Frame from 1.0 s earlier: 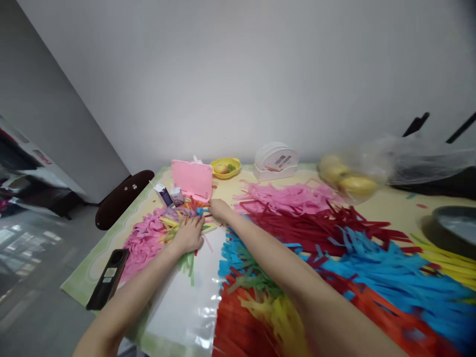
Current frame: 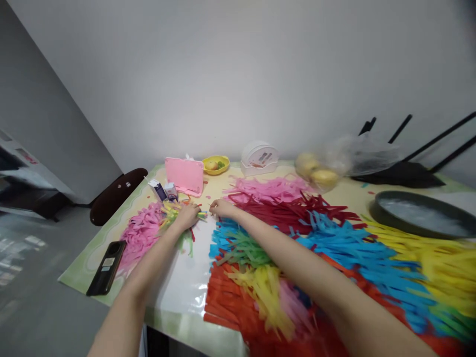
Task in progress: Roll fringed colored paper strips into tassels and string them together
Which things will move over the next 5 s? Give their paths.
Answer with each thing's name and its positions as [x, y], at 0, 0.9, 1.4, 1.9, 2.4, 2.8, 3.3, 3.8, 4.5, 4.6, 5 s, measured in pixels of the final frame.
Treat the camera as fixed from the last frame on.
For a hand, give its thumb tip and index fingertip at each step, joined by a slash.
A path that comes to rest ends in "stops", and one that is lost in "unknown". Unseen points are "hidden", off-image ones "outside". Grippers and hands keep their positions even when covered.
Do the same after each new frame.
bunch of multicolored paper tassels: [184, 218] [316, 304] [290, 280] [291, 290] [287, 288] [284, 287] [284, 291] [276, 287] [299, 297] [298, 297] [295, 297]
thin white ribbon string: hidden [345, 315] [331, 311] [331, 285] [339, 323] [340, 330] [336, 309] [390, 285] outside stops
left hand: [198, 216]/[201, 213] [309, 246]/[291, 236] [285, 241]/[279, 240] [298, 259]/[285, 262] [276, 237]/[265, 232] [282, 243]/[273, 237] [299, 259]/[291, 257] [281, 243]/[279, 236] [293, 243]/[286, 253] [291, 241]/[285, 252] [289, 241]/[286, 252]
right hand: [208, 211]/[210, 208] [316, 236]/[306, 235] [301, 252]/[289, 245] [353, 240]/[352, 242] [303, 252]/[301, 259] [296, 248]/[297, 259] [312, 246]/[312, 247] [472, 253]/[461, 255] [292, 249]/[290, 252] stops

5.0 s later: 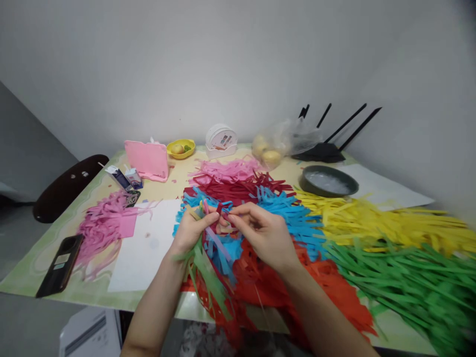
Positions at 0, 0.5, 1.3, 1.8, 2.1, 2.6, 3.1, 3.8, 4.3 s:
bunch of multicolored paper tassels: [209, 253] [210, 253] [209, 250] [211, 251] [213, 251] [212, 250] [213, 255] [194, 235] [202, 238]
thin white ribbon string: [257, 293] [257, 292] [262, 300] [265, 305] [266, 300] [255, 256] [252, 240] [261, 233] [236, 228]
left hand: [223, 212]/[225, 222] [227, 219]/[225, 222] [221, 212]/[223, 211] [216, 209]/[212, 212] [219, 206]/[218, 211] [224, 214]/[221, 221] [235, 226]/[223, 223] [185, 194]/[192, 191] [198, 200]/[200, 203]
right hand: [230, 217]/[230, 221] [229, 223]/[228, 207] unknown

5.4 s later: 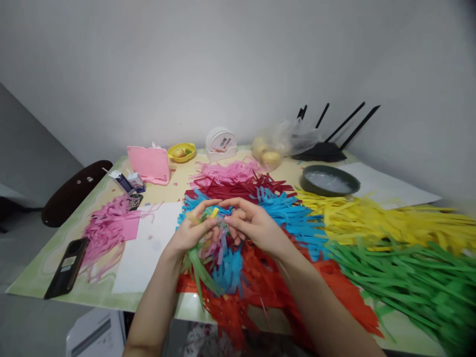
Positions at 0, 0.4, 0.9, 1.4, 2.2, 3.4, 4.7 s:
bunch of multicolored paper tassels: [210, 248] [209, 260] [211, 248] [206, 241] [210, 254] [217, 253] [204, 256]
thin white ribbon string: [225, 224] [236, 221] [254, 215] [223, 237] [220, 268] [241, 244] [209, 222]
left hand: [220, 218]/[222, 201] [230, 233]/[232, 208] [206, 214]/[214, 208] [191, 216]/[193, 198] [208, 227]/[204, 219] [210, 223]/[216, 213] [198, 215]/[197, 211]
right hand: [222, 218]/[219, 209] [220, 225]/[221, 228] [285, 190]/[290, 187] [225, 208]/[224, 212] [214, 227]/[218, 234] [260, 171]/[265, 171] [215, 230]/[209, 229]

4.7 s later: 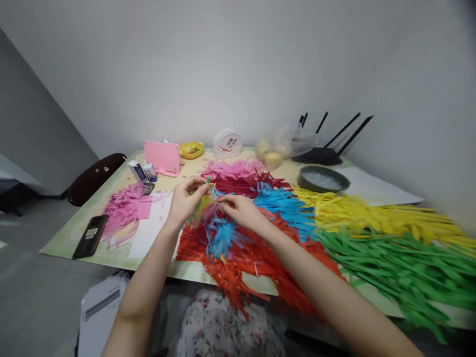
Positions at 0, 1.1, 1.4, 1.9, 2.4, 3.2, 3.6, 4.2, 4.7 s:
bunch of multicolored paper tassels: [212, 218] [220, 222] [224, 224] [219, 225] [213, 222] [212, 216] [214, 217] [216, 225] [202, 231]
thin white ribbon string: [216, 200] [232, 159] [226, 166] [225, 174] [226, 177] [218, 204] [224, 202] [239, 167] [264, 192]
left hand: [209, 187]/[208, 185] [215, 193]/[218, 191] [227, 192]/[229, 194] [227, 193]/[225, 198] [219, 194]/[210, 191] [214, 194]/[213, 197] [214, 198]/[213, 202] [215, 205]/[215, 212] [242, 202]/[244, 188]
right hand: [220, 206]/[215, 207] [245, 135]/[244, 133] [215, 136]/[219, 138] [219, 124]/[224, 134] [236, 151]/[231, 151] [214, 197]/[218, 206] [222, 198]/[217, 187] [259, 131]/[253, 137] [279, 135]/[270, 137]

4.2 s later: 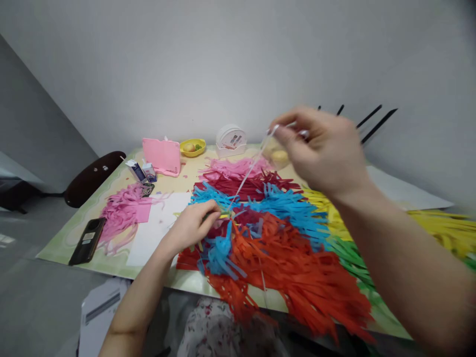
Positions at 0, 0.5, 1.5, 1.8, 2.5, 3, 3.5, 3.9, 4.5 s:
bunch of multicolored paper tassels: [219, 238] [204, 242] [206, 237] [198, 234] [203, 243] [206, 230] [232, 240] [233, 306] outside
thin white ribbon string: [248, 174] [277, 204] [248, 204] [246, 211] [254, 223] [245, 199] [288, 213] [256, 202] [262, 232]
left hand: [219, 214]/[218, 221] [249, 211]/[252, 194] [196, 184]/[193, 199] [165, 174]/[171, 187] [180, 184]/[188, 193] [151, 166]/[169, 180] [161, 167]/[171, 183] [236, 152]/[240, 183] [268, 237]/[259, 268]
right hand: [274, 131]/[266, 137] [298, 136]/[287, 138] unknown

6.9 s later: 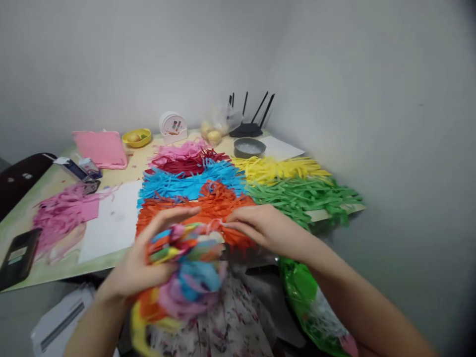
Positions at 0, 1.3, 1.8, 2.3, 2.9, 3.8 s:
bunch of multicolored paper tassels: [182, 278] hidden [227, 181] [112, 160] [131, 179] [116, 192]
thin white ribbon string: [217, 226] [234, 213] [278, 172] [258, 186] [168, 186] [168, 188]
right hand: [232, 223]/[231, 230] [331, 210]/[323, 220] [294, 178]/[301, 190] [329, 196]/[324, 208] [147, 149]/[146, 156] [175, 189]/[184, 197]

